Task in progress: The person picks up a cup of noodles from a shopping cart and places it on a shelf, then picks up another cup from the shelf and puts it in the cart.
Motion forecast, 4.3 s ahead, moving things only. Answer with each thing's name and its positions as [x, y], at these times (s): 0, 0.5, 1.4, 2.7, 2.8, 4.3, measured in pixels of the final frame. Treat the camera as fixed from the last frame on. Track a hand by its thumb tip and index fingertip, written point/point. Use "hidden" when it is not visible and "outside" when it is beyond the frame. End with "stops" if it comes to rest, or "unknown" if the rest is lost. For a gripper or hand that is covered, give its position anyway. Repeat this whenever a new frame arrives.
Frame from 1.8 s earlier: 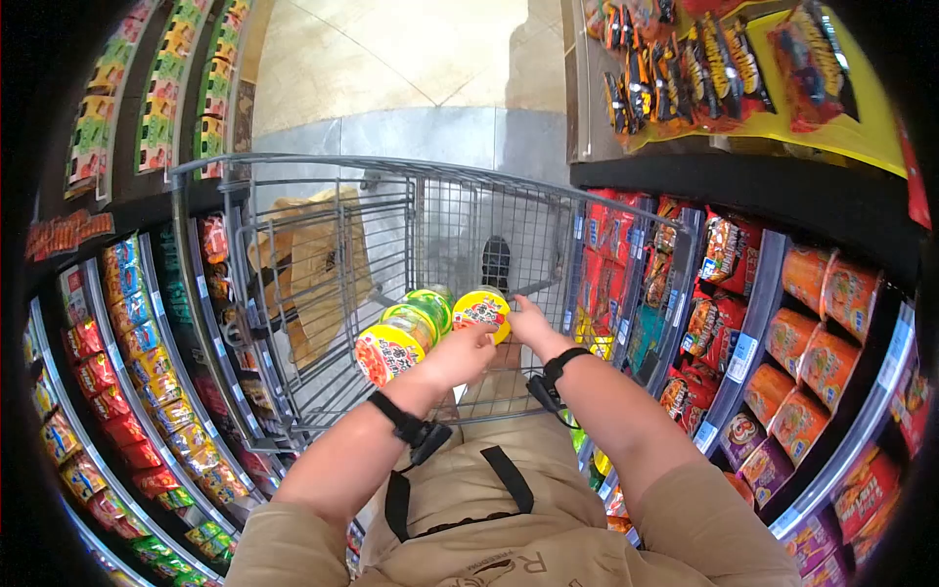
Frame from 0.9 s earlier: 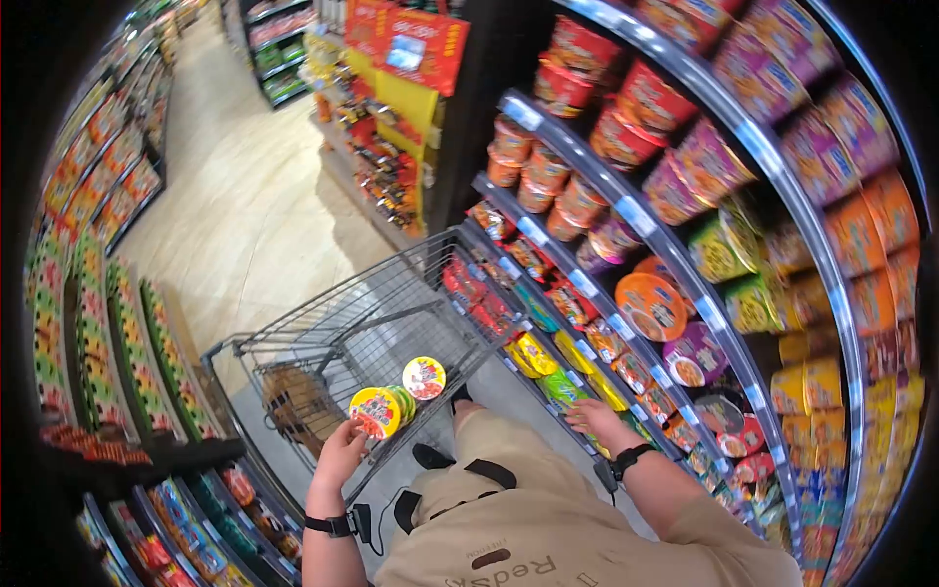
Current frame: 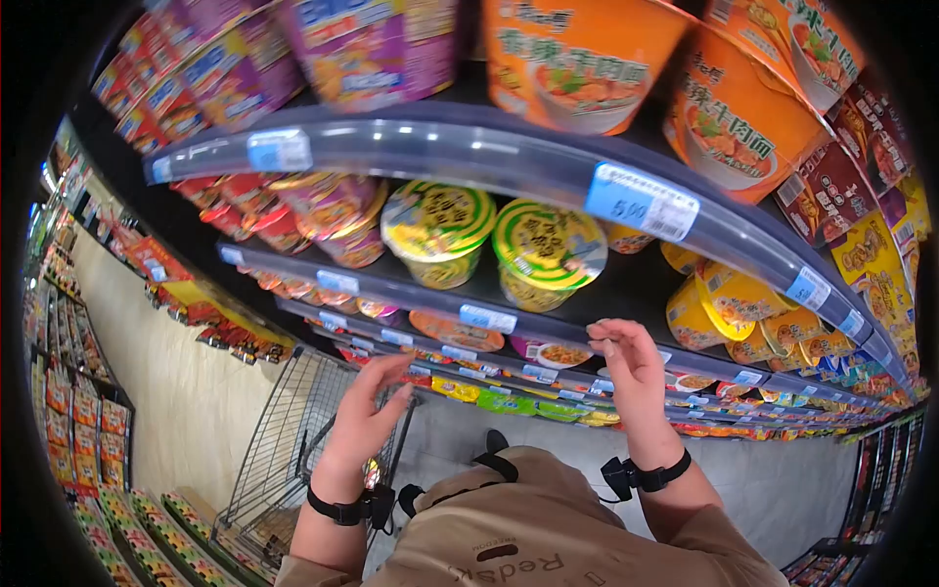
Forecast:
green and yellow noodle cup: [546, 254] [535, 291] [555, 332] [262, 549] [261, 552] [343, 476]
left hand: [407, 395]/[407, 360] [535, 310]/[512, 262] [521, 322]/[514, 283] [249, 577]/[219, 548] [247, 581]/[224, 554] [340, 484]/[345, 486]
right hand: [601, 349]/[602, 325] [591, 314]/[588, 279] [628, 319]/[570, 263] [268, 540]/[271, 518] [266, 545]/[267, 521] [344, 468]/[348, 464]

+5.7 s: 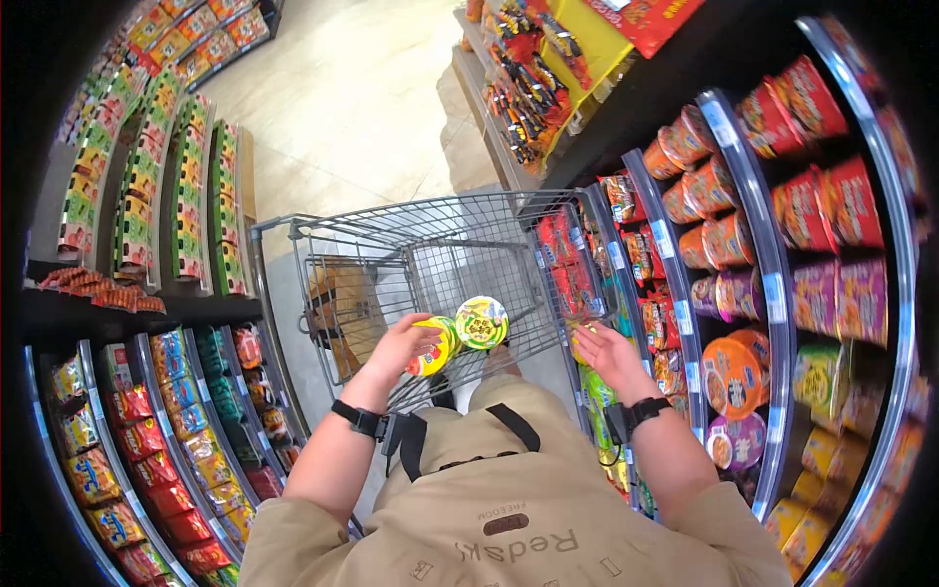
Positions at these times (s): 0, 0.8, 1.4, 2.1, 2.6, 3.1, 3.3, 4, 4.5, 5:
green and yellow noodle cup: [822, 382] [822, 382] [822, 382] [806, 378] [825, 397] [722, 409] [623, 412] [425, 436] [453, 382] [486, 335]
left hand: [423, 327]/[432, 317] [407, 353]/[415, 342] [764, 358]/[770, 340] [801, 404]/[823, 359] [814, 453]/[836, 358] [702, 473]/[720, 377] [618, 476]/[578, 387] [415, 479]/[351, 407] [421, 399]/[421, 350] [474, 337]/[453, 314]
right hand: [598, 328]/[590, 321] [648, 456]/[645, 443] [798, 462]/[807, 449] [801, 444]/[812, 421] [812, 480]/[846, 436] [776, 482]/[787, 407] [713, 499]/[719, 408] [449, 477]/[436, 401] [473, 384]/[458, 371] [499, 319]/[488, 311]

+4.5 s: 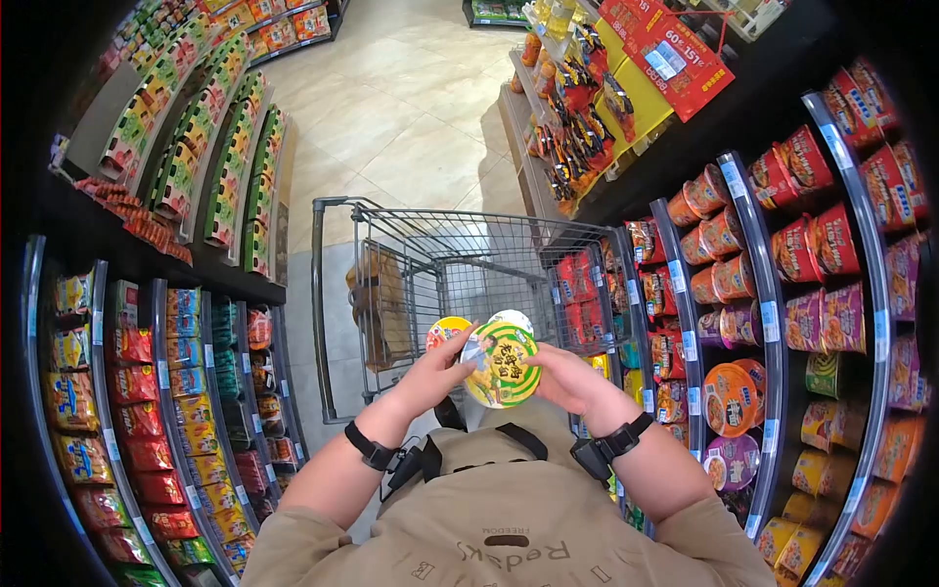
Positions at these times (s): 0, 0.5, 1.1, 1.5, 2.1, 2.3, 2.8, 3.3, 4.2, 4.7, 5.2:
green and yellow noodle cup: [500, 364] [519, 340] [512, 338] [514, 333] [508, 328] stops
yellow tomato beef noodle cup: [449, 335] [449, 335] [449, 335] [449, 335] [462, 339] [457, 349] [454, 347] [551, 377] [729, 545] [787, 515] [787, 501]
left hand: [478, 368]/[480, 328] [510, 338]/[490, 318] [509, 330]/[489, 322] [511, 322]/[488, 321] [466, 323]/[457, 309] [434, 325]/[424, 318] [428, 339]/[427, 329] [529, 425]/[568, 344] [708, 577]/[730, 542] [778, 531]/[797, 487] [787, 494]/[798, 480]
right hand: [524, 362]/[508, 352] [539, 321]/[527, 316] [530, 324]/[522, 319] [533, 313]/[523, 313] [515, 311]/[511, 300] [487, 352]/[485, 353] [470, 351]/[474, 349] [587, 386]/[569, 380] outside/[733, 567] [749, 559]/[779, 542] [766, 534]/[791, 524]

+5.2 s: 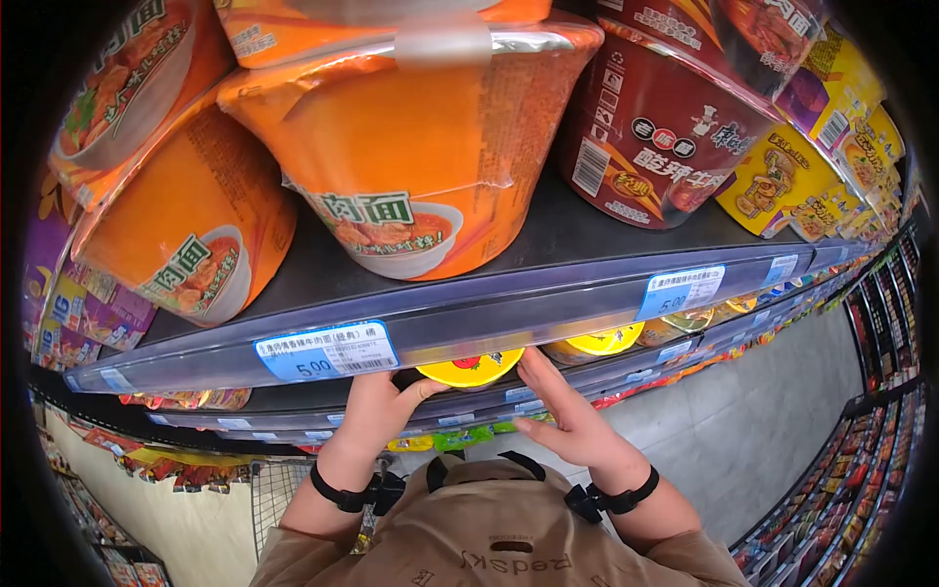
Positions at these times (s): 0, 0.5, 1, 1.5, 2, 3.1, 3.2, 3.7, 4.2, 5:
green and yellow noodle cup: [330, 571] [330, 571] [330, 571] [330, 571] [330, 571] [333, 572] [332, 571] [306, 578] outside [501, 540]
yellow tomato beef noodle cup: [469, 364] [477, 350] [479, 335] stops
left hand: [445, 384]/[431, 343] [451, 386]/[423, 326] [415, 485]/[384, 443] outside outside outside/[328, 583] outside/[326, 581] outside/[282, 580] outside/[309, 560] [486, 568]/[428, 520]
right hand: [519, 426]/[525, 343] [563, 458]/[559, 384] [660, 480]/[648, 446] [576, 484]/[559, 471] [474, 509]/[458, 503] [336, 563]/[340, 548] [337, 567]/[342, 552] [307, 558]/[325, 566] [396, 581]/[403, 586] [535, 551]/[515, 511]

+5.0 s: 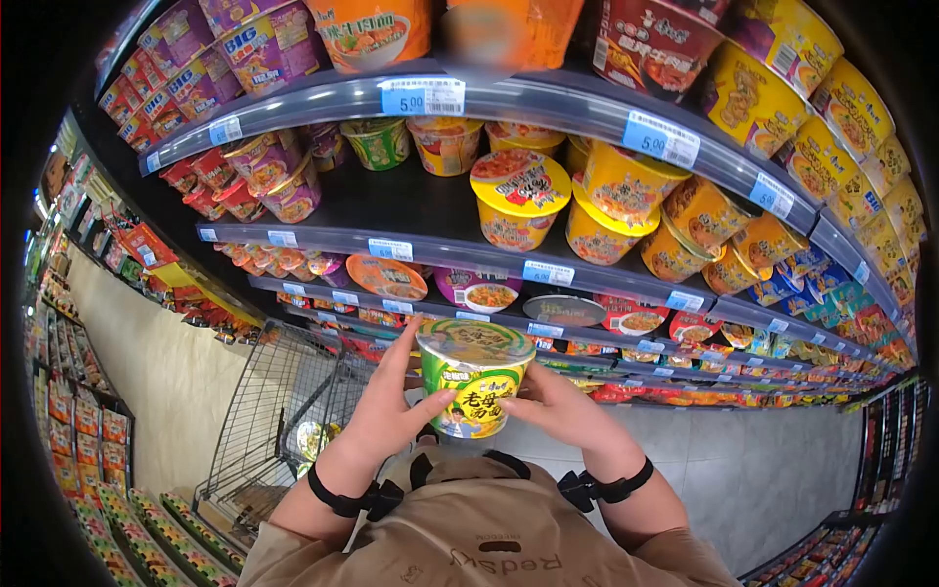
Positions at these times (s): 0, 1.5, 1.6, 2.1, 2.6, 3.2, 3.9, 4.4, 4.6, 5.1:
green and yellow noodle cup: [472, 377] [417, 212] [418, 211] [424, 192] stops
left hand: [447, 392]/[416, 321] [388, 217]/[386, 192] [389, 218]/[388, 191] [371, 226]/[363, 171] [338, 364]/[324, 324] [254, 467]/[233, 441] [258, 472]/[249, 460] [299, 459]/[298, 455] [304, 456]/[306, 454] [280, 454]/[285, 447]
right hand: [501, 402]/[496, 364] [445, 247]/[459, 192] [454, 254]/[463, 197] [568, 360]/[560, 312] [585, 406]/[566, 376] [469, 410]/[448, 398] [318, 412]/[311, 405] [301, 427]/[310, 417] [307, 430]/[320, 422] [303, 420]/[313, 420]

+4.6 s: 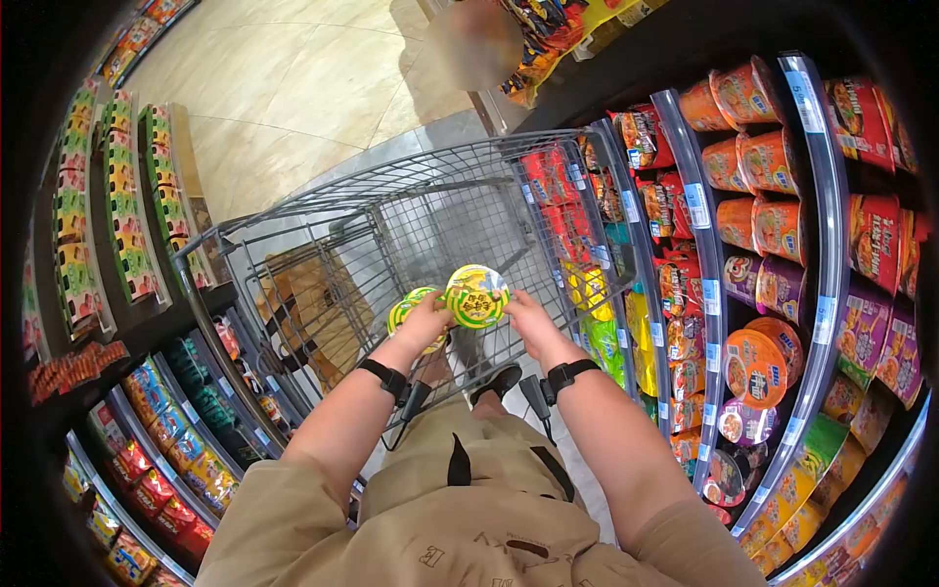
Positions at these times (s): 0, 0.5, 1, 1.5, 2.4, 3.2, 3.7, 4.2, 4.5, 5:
green and yellow noodle cup: [475, 296] [488, 298] [629, 423] [700, 533] [711, 556] [822, 449] [833, 404] [832, 399] [836, 399] [842, 393]
left hand: [451, 312]/[441, 292] [450, 316]/[446, 289] [600, 505]/[674, 424] [691, 567]/[733, 505] outside/[730, 544] [813, 500]/[845, 428] [828, 426]/[861, 373] [832, 401]/[848, 375] [837, 404]/[858, 379] [832, 396]/[859, 375]
right hand: [501, 304]/[509, 291] [519, 300]/[516, 295] [684, 418]/[657, 415] [702, 564]/[695, 545] [688, 586]/[722, 560] [792, 513]/[824, 472] [815, 473]/[839, 440] [811, 472]/[838, 443] [808, 474]/[837, 442] [810, 463]/[833, 441]

